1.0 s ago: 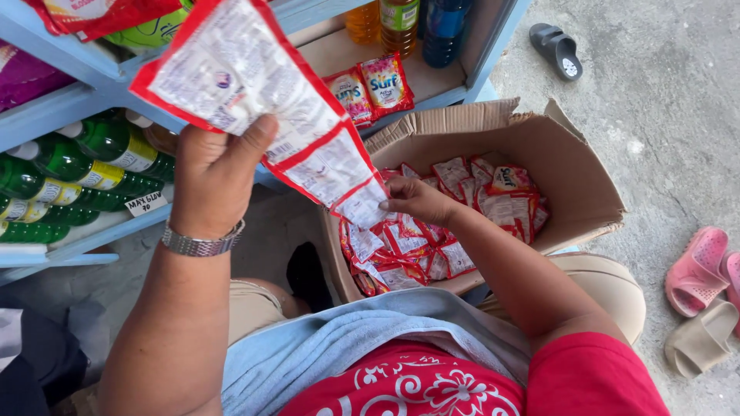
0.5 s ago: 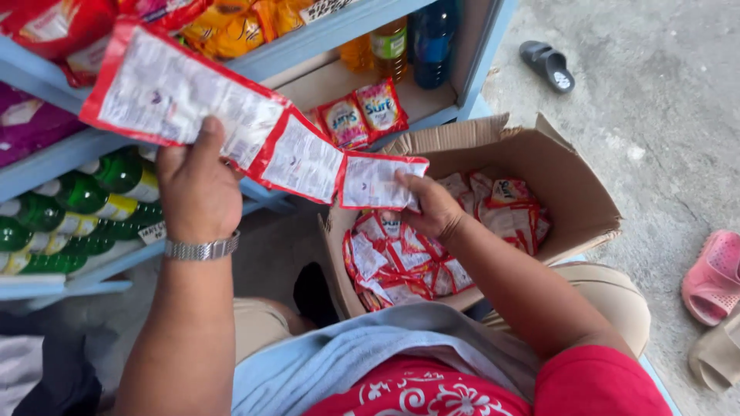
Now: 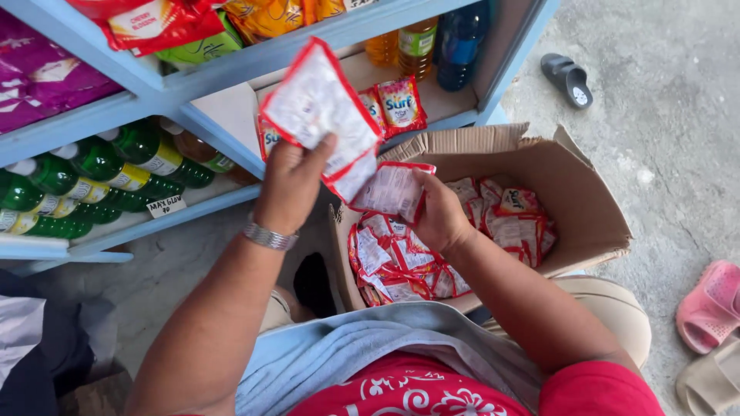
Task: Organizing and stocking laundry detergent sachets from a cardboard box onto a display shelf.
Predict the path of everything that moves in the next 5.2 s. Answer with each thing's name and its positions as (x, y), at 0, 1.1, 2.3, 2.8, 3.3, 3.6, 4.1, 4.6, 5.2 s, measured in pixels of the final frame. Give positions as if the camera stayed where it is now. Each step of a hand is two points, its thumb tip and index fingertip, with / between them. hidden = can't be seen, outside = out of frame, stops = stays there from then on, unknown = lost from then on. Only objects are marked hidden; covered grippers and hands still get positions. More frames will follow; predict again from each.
strip of red Surf detergent sachets: (341, 139) (365, 147) (399, 168) (437, 194) (424, 214) (419, 197) (415, 177) (418, 174) (412, 154)
left hand: (331, 139)/(335, 120) (369, 172)/(377, 141) (380, 176)/(384, 156) (387, 189)/(406, 168) (409, 205)/(414, 156) (401, 177)/(400, 133) (400, 160)/(388, 127) (408, 176)/(392, 146) (396, 171)/(382, 133)
right hand: (418, 171)/(395, 171) (396, 192)/(396, 170) (417, 180)/(412, 165) (445, 170)/(454, 159) (434, 184)/(443, 171) (468, 149)/(460, 129) (422, 188)/(425, 151) (426, 188)/(415, 173) (416, 178)/(424, 143)

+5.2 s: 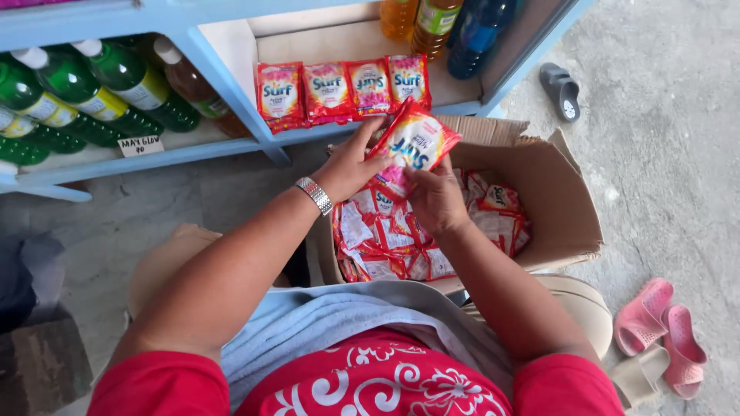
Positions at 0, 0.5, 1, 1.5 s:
strip of red Surf detergent sachets: (410, 147) (375, 166) (394, 156) (395, 179)
left hand: (391, 161)/(385, 119) (362, 171)/(360, 139) (374, 172)/(379, 140) (381, 184)/(387, 169)
right hand: (410, 171)/(423, 138) (381, 183)/(380, 167) (399, 178)/(398, 157) (407, 185)/(412, 168)

